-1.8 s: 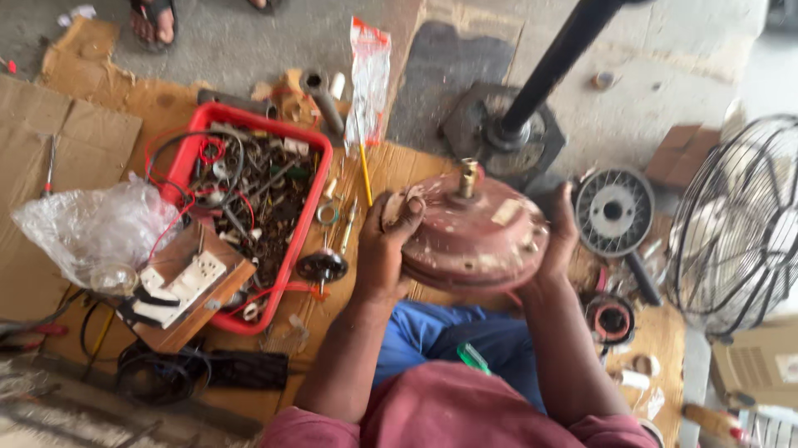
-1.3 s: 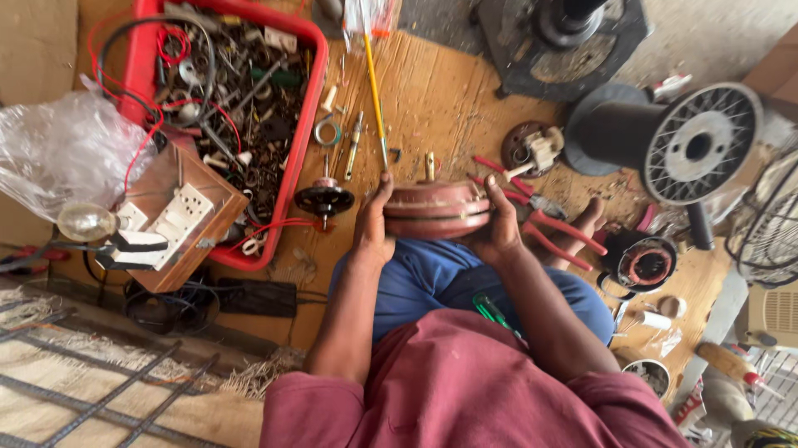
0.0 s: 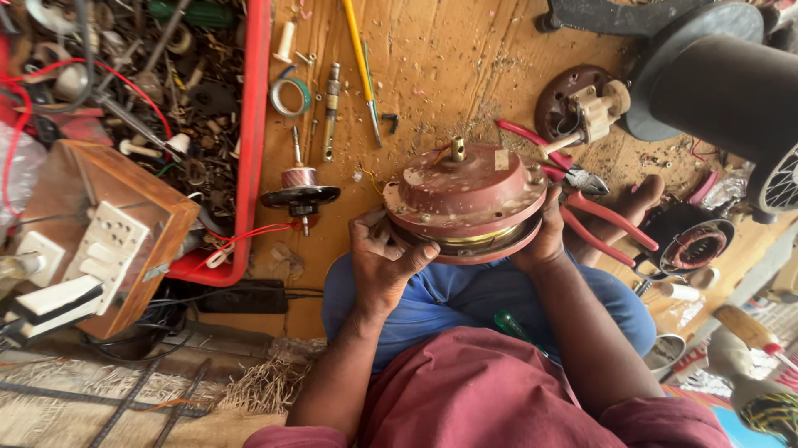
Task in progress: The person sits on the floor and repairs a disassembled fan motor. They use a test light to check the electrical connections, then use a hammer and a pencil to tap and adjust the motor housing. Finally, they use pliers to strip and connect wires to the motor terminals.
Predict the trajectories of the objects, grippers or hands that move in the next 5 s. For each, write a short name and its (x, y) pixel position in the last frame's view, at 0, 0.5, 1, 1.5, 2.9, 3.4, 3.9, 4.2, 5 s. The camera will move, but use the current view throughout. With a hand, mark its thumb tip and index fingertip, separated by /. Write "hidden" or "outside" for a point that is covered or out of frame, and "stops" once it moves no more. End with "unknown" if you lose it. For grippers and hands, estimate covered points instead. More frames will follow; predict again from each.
round reddish-brown fan motor housing: (465, 202) (458, 201) (431, 210) (439, 220) (494, 187) (478, 187) (525, 202) (529, 222) (484, 234)
left hand: (430, 250)/(390, 208) (401, 236)/(380, 214) (378, 240)/(364, 217) (389, 244)/(376, 221) (463, 184)/(439, 142) (446, 189)/(419, 147) (481, 217)/(489, 182) (494, 233)/(451, 183) (460, 263)/(404, 204)
right hand: (567, 161)/(495, 137) (548, 165)/(497, 150) (524, 175)/(478, 158) (527, 193)/(487, 181) outside outside outside (624, 235)/(592, 207) (544, 205)/(514, 181)

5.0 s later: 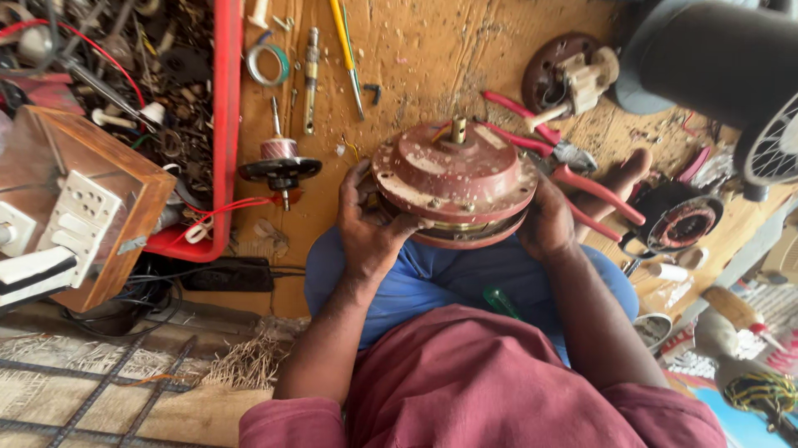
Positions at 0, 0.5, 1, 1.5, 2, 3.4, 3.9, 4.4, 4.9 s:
round reddish-brown fan motor housing: (454, 183) (447, 185) (447, 199) (444, 202) (450, 194) (479, 243) (495, 272) (445, 284) (371, 330)
dark grey plastic spool: (721, 75) (721, 75) (721, 75) (721, 75) (721, 75) (721, 75) (721, 75) (721, 75) (765, 109)
left hand: (428, 213)/(369, 152) (413, 221)/(361, 162) (404, 234)/(354, 175) (399, 231)/(354, 174) (402, 229)/(359, 173) (426, 226)/(431, 202) (436, 255)/(454, 226) (397, 269)/(421, 242) (356, 291)/(381, 254)
right hand: (518, 146)/(487, 124) (511, 148)/(483, 124) (530, 185)/(494, 164) (530, 204)/(501, 172) (528, 197)/(496, 169) (540, 206)/(499, 197) (542, 320)/(561, 248) (563, 390)/(552, 301) outside

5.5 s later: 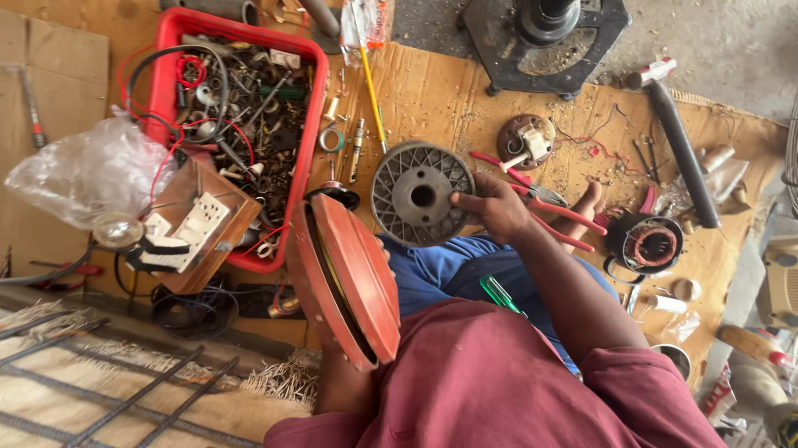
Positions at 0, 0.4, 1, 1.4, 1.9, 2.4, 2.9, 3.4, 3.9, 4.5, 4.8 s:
round reddish-brown fan motor housing: (345, 281) (400, 212) (448, 206) (463, 191) (455, 192) (439, 217) (434, 221) (406, 214) (405, 213) (396, 214) (408, 221)
left hand: (332, 254)/(345, 219) (358, 219)/(368, 190) (419, 192)/(403, 169) (438, 197)/(429, 175) (462, 211)/(458, 206) (452, 234)/(449, 222) (440, 252)/(438, 224) (429, 228)/(421, 215) (414, 226)/(414, 218) (411, 230)/(397, 208) (418, 243)/(411, 219)
right hand: (450, 192)/(445, 177) (474, 201)/(463, 185) (511, 221)/(509, 216) (473, 216)/(472, 196) (471, 217)/(472, 219) (516, 283)/(526, 282) (462, 255)/(457, 244) (446, 233)/(443, 233) (427, 256)/(422, 256) (408, 257)/(415, 228) (428, 237)/(426, 231)

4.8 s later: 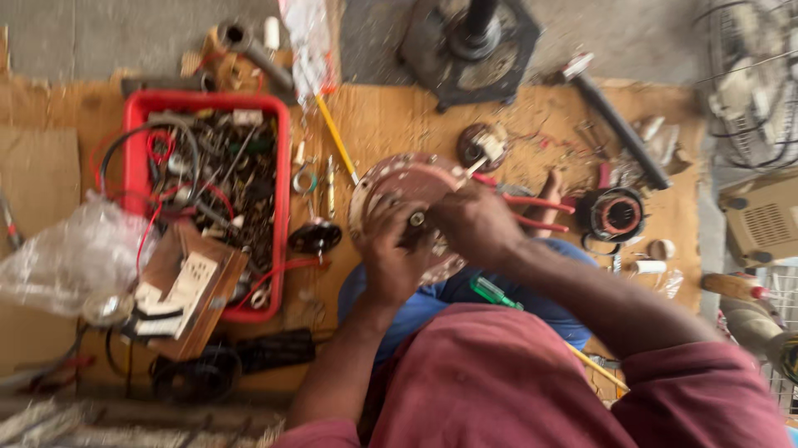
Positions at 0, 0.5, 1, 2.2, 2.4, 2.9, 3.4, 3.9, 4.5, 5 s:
round reddish-brown fan motor housing: (411, 218) (420, 217) (430, 211) stops
left hand: (430, 226)/(419, 203) (429, 227)/(424, 206) (411, 235)/(415, 224) (443, 248)/(446, 246) (444, 251)/(446, 250) (444, 255)/(423, 228) (461, 203)/(471, 193) (467, 190)/(470, 182) (461, 180)/(466, 172) (467, 189)/(460, 184)
right hand: (435, 223)/(432, 218) (554, 186)/(550, 185) (455, 239)/(457, 229) (465, 216)/(478, 234) (519, 202)/(522, 220) (472, 236)/(467, 216) (463, 208)/(478, 205) (463, 173)/(475, 179) (464, 176)/(461, 167) (497, 165)/(494, 156)

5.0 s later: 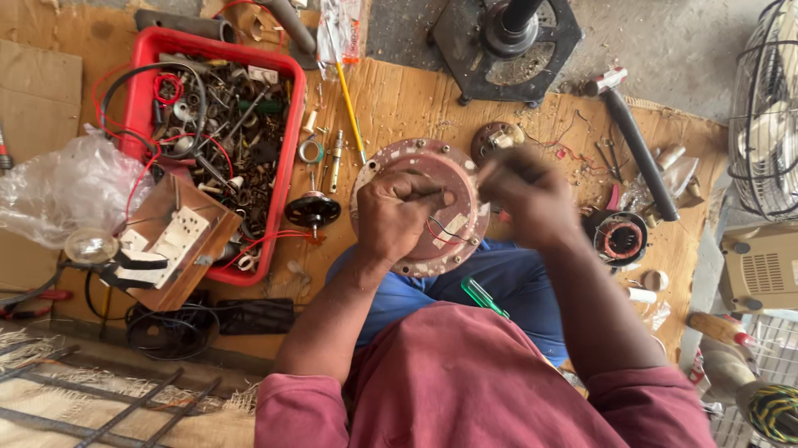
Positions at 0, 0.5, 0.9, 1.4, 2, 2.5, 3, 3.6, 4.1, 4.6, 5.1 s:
round reddish-brown fan motor housing: (420, 207) (420, 207) (409, 212) (405, 214) (405, 215) (403, 217) (399, 217) (395, 219) stops
left hand: (450, 196)/(444, 189) (424, 195)/(402, 176) (421, 229)/(415, 207) (407, 240)/(398, 214) (402, 241)/(396, 213) (402, 240)/(396, 215) (398, 245)/(390, 218) stops
right hand: (484, 177)/(484, 167) (442, 193)/(442, 186) (432, 194)/(429, 183) (428, 239)/(425, 232) (421, 239)/(418, 231) (416, 233)/(414, 226) (423, 240)/(429, 227) (411, 233)/(408, 218) (407, 230)/(399, 220) (406, 234)/(405, 218) (410, 233)/(407, 217)

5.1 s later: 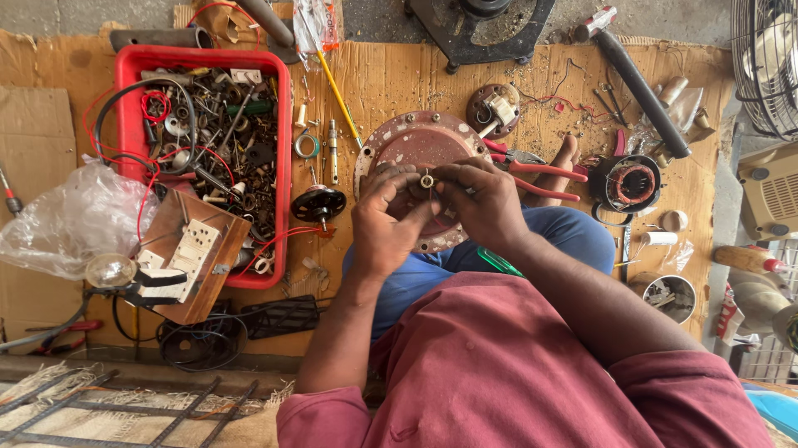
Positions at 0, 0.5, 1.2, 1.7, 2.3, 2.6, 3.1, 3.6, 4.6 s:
round reddish-brown fan motor housing: (424, 182) (443, 172) stops
left hand: (430, 200)/(421, 178) (432, 158)/(430, 166) (439, 149)/(446, 155) (436, 144)/(442, 146) (450, 135)/(453, 138) (382, 71)/(399, 85) (450, 166)/(458, 159) (441, 173)/(447, 160) (436, 158)/(441, 148)
right hand: (443, 188)/(439, 173) (444, 190)/(436, 172) (455, 200)/(449, 182) (459, 204)/(451, 184) (455, 168)/(449, 154) (453, 152)/(447, 149) (553, 86)/(548, 83) (471, 152)/(465, 148) (475, 147)/(464, 147)

